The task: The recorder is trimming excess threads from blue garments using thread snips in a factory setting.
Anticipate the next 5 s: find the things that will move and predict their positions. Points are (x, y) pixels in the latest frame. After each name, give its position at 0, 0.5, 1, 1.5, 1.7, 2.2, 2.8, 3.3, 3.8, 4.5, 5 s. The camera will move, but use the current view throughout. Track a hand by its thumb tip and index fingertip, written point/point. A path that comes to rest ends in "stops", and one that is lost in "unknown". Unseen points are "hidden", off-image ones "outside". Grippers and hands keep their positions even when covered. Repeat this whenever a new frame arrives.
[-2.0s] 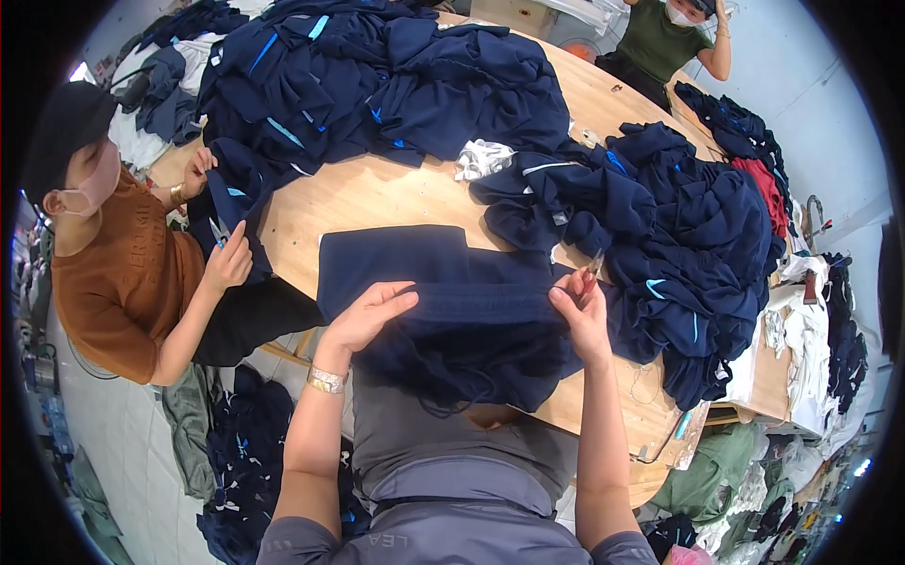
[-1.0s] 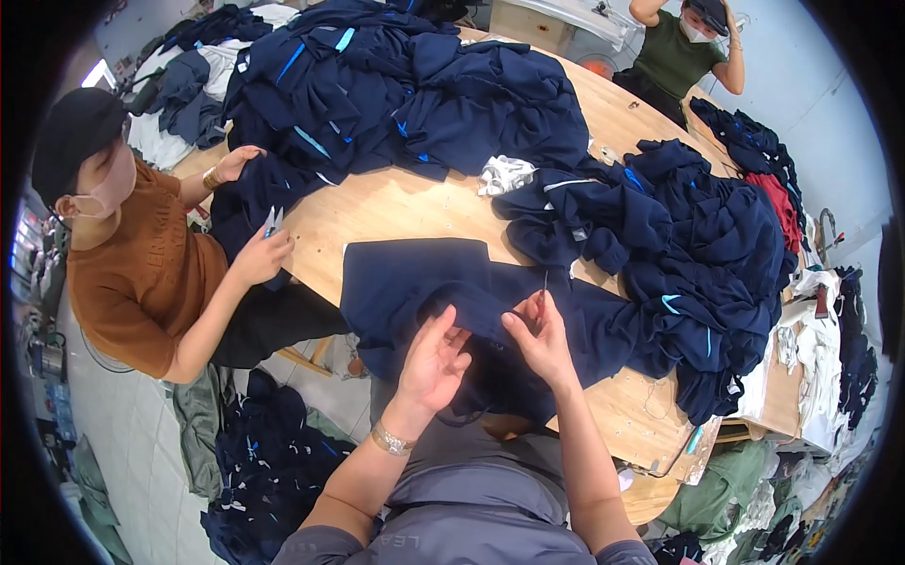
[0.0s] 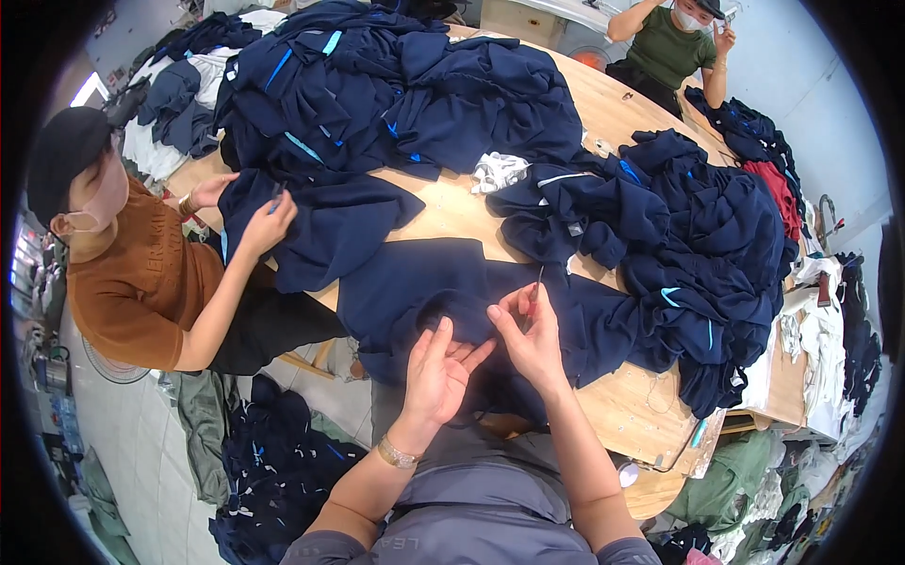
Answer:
navy blue shorts: (488, 343) (488, 342) (489, 345) (492, 343) (489, 342) (490, 341) (497, 348) (486, 345) (468, 347) (462, 342) (499, 338)
red-handled thread snips: (536, 290) (547, 292) (543, 296) (544, 302) (520, 329) (506, 340) (557, 286) (590, 261) (532, 320) (514, 289) (558, 328)
left hand: (442, 321)/(463, 318) (462, 332)/(467, 319) (473, 337)/(467, 320) (470, 335)/(466, 316) (457, 330)/(464, 322) (463, 332)/(468, 322) (468, 366)/(447, 347) (408, 311)/(429, 303) (376, 329)/(383, 335) (447, 344)/(450, 310) (478, 323)/(492, 336)
right hand: (490, 310)/(519, 309) (498, 309)/(527, 311) (494, 314)/(523, 317) (516, 309)/(531, 306) (506, 337)/(528, 342) (494, 352)/(523, 350) (516, 307)/(543, 313) (563, 255)/(585, 260) (504, 322)/(524, 324) (481, 308)/(495, 314) (522, 330)/(547, 335)

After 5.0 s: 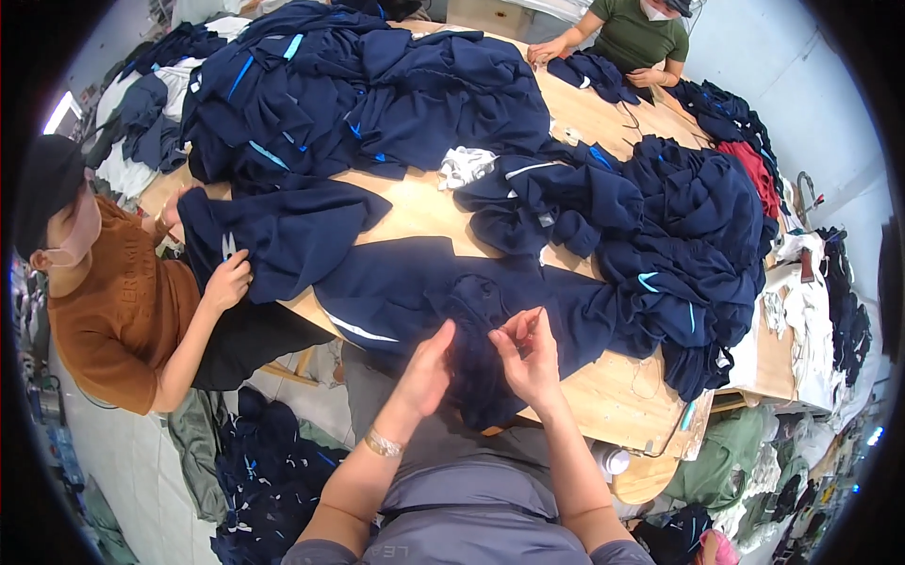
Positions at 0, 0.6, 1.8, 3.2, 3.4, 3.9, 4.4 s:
navy blue shorts: (474, 339) (469, 316) (461, 310) (448, 314) (446, 318) (461, 325) (457, 314)
red-handled thread snips: (533, 325) (543, 294) (537, 267) (587, 301) (569, 318) (572, 324) (550, 318)
left hand: (451, 325)/(466, 337) (424, 307)/(453, 299) (375, 299)/(391, 314) (311, 281)/(331, 271) (341, 288)/(365, 276) (398, 313)/(396, 315) (395, 293)/(410, 294)
right hand: (497, 329)/(522, 332) (493, 305)/(520, 311) (514, 290)/(541, 274) (578, 320)/(589, 301) (559, 335)/(571, 315) (548, 343)/(571, 318) (515, 321)/(539, 320)

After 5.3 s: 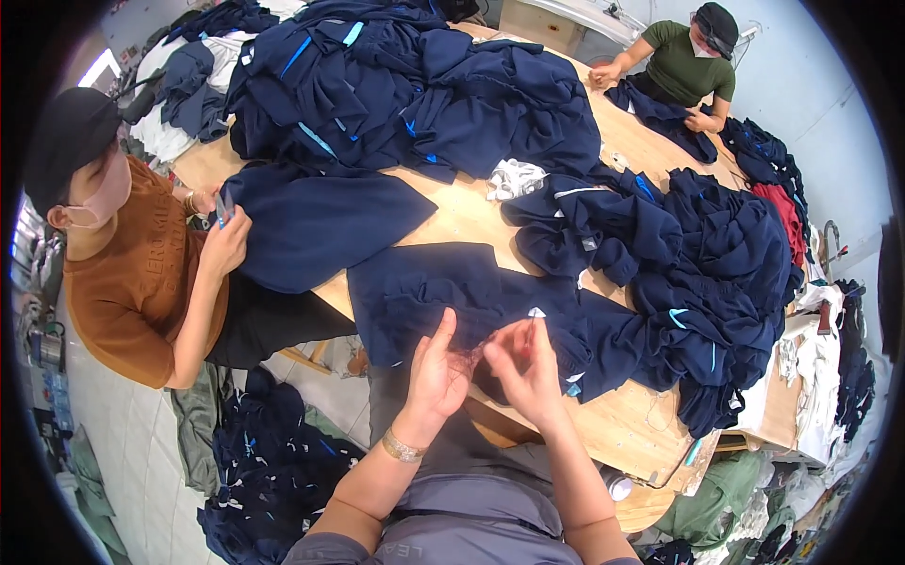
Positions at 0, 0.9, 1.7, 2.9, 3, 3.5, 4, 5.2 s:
red-handled thread snips: (526, 343) (480, 391) (594, 338) (491, 342) (490, 340) (490, 337) (502, 335) (517, 322)
left hand: (443, 314)/(470, 319) (454, 310)/(454, 337) (439, 315)/(447, 326) (434, 322)/(441, 315) (436, 323)/(443, 317) (436, 323)/(445, 317) (436, 325)/(444, 317) (439, 326)/(454, 323)
right hand: (486, 348)/(513, 345) (456, 399)/(468, 393) (599, 341)/(569, 339) (474, 353)/(507, 351) (473, 353)/(507, 351) (476, 350)/(513, 348) (480, 348)/(514, 346) (494, 327)/(509, 317)

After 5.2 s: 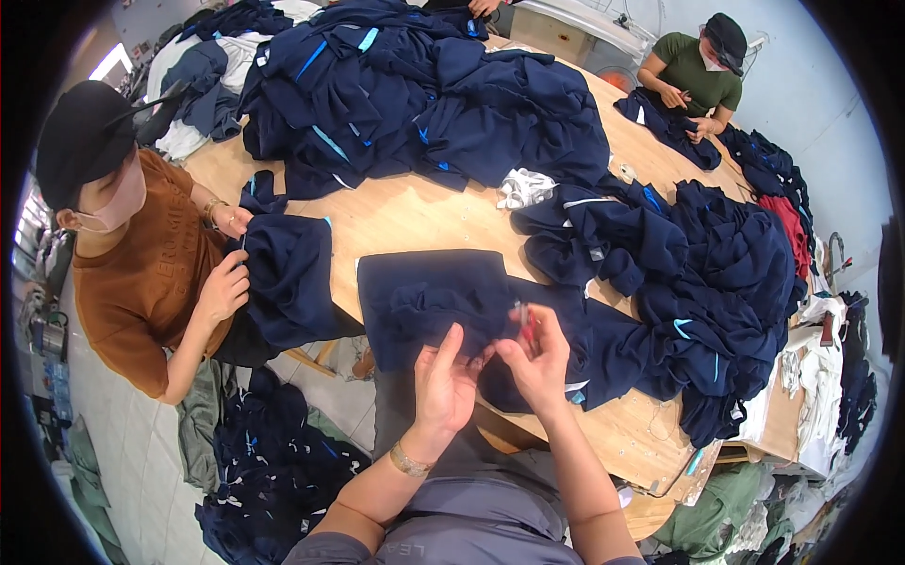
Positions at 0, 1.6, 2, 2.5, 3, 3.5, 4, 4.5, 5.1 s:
red-handled thread snips: (526, 328) (538, 344) (494, 342) (495, 345) (522, 339) (491, 412) (527, 306) (502, 344) (495, 347)
left hand: (448, 330)/(463, 327) (440, 318)/(445, 340) (432, 323)/(450, 327) (438, 323)/(436, 359) (441, 312)/(446, 332) (448, 324)/(443, 328) (443, 327)/(457, 332) (430, 319)/(437, 355) (431, 325)/(461, 339)
right hand: (503, 333)/(517, 323) (523, 347)/(519, 362) (479, 354)/(511, 353) (479, 358)/(515, 356) (484, 346)/(508, 343) (460, 424)/(472, 404) (488, 315)/(493, 316) (491, 349)/(509, 348) (478, 360)/(510, 349)

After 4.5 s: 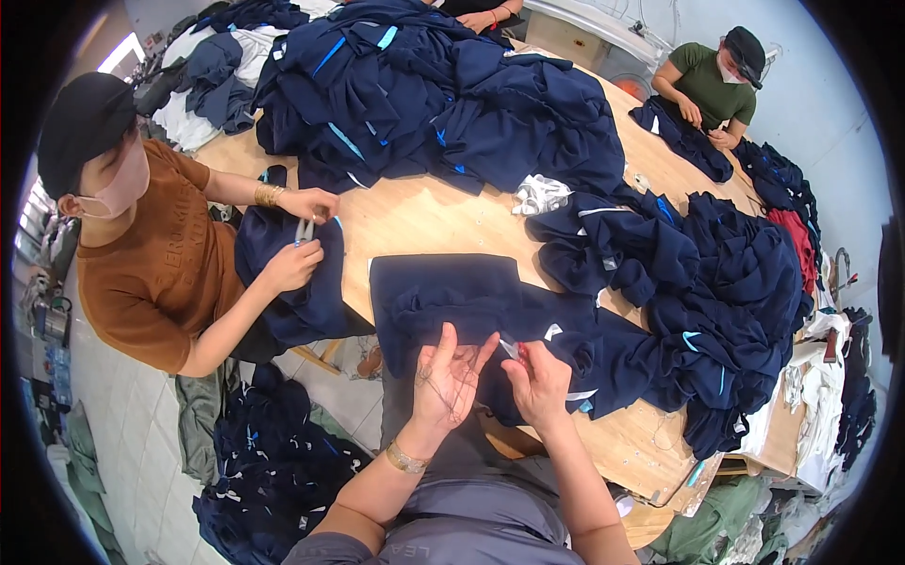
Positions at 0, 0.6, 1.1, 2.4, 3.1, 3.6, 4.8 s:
red-handled thread snips: (515, 352) (508, 354) (509, 355) (520, 355) (538, 411) (517, 361) (512, 356)
left hand: (444, 323)/(449, 360) (445, 331)/(475, 345) (446, 327)/(458, 353) (458, 328)/(471, 361) (462, 330)/(479, 347) (459, 328)/(472, 344) (457, 326)/(469, 343)
right hand: (503, 356)/(521, 355) (490, 366)/(523, 357) (492, 367)/(523, 363) (495, 368)/(524, 365) (501, 427)/(507, 413) (492, 368)/(529, 373) (493, 364)/(524, 370)

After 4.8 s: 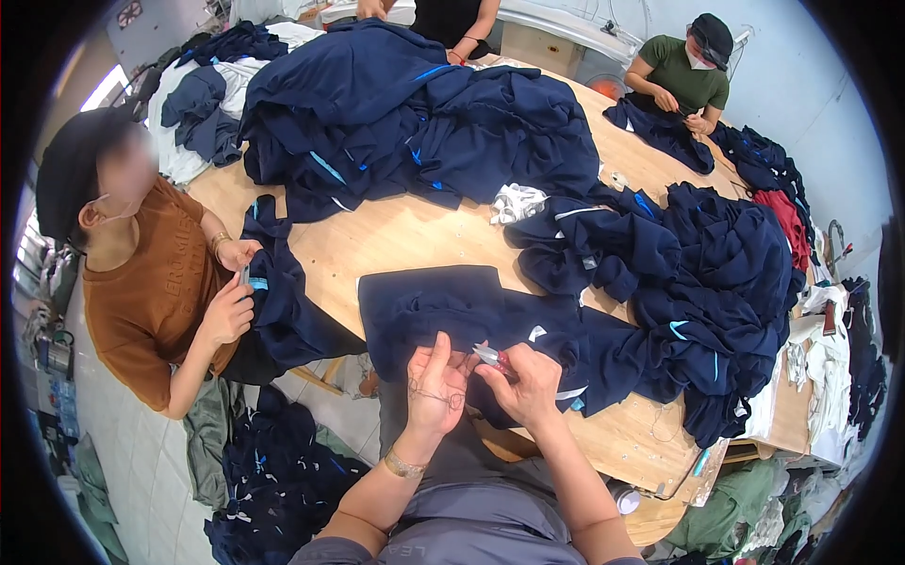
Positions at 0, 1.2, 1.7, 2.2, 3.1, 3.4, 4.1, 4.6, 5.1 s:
navy blue shorts: (478, 343) (480, 343) (469, 348) (472, 341) (495, 323) (499, 323) (513, 232) (497, 260) (498, 257)
red-handled thread snips: (493, 359) (492, 353) (482, 373) (516, 348) (582, 332) (589, 352) (632, 202) (521, 206) (567, 204)
left hand: (437, 333)/(449, 349) (442, 335)/(454, 353) (446, 337)/(467, 364) (480, 327)/(490, 344) (471, 315)/(502, 326) (507, 303)/(516, 321) (418, 126)/(458, 136) (437, 165)/(486, 169) (435, 144)/(477, 145)
right hand: (476, 367)/(507, 371) (477, 365)/(513, 367) (476, 357)/(482, 342) (495, 346)/(510, 315) (575, 340)/(581, 318) (583, 353)/(592, 325) (627, 211)/(638, 192) (509, 212)/(528, 196) (554, 196)/(552, 205)

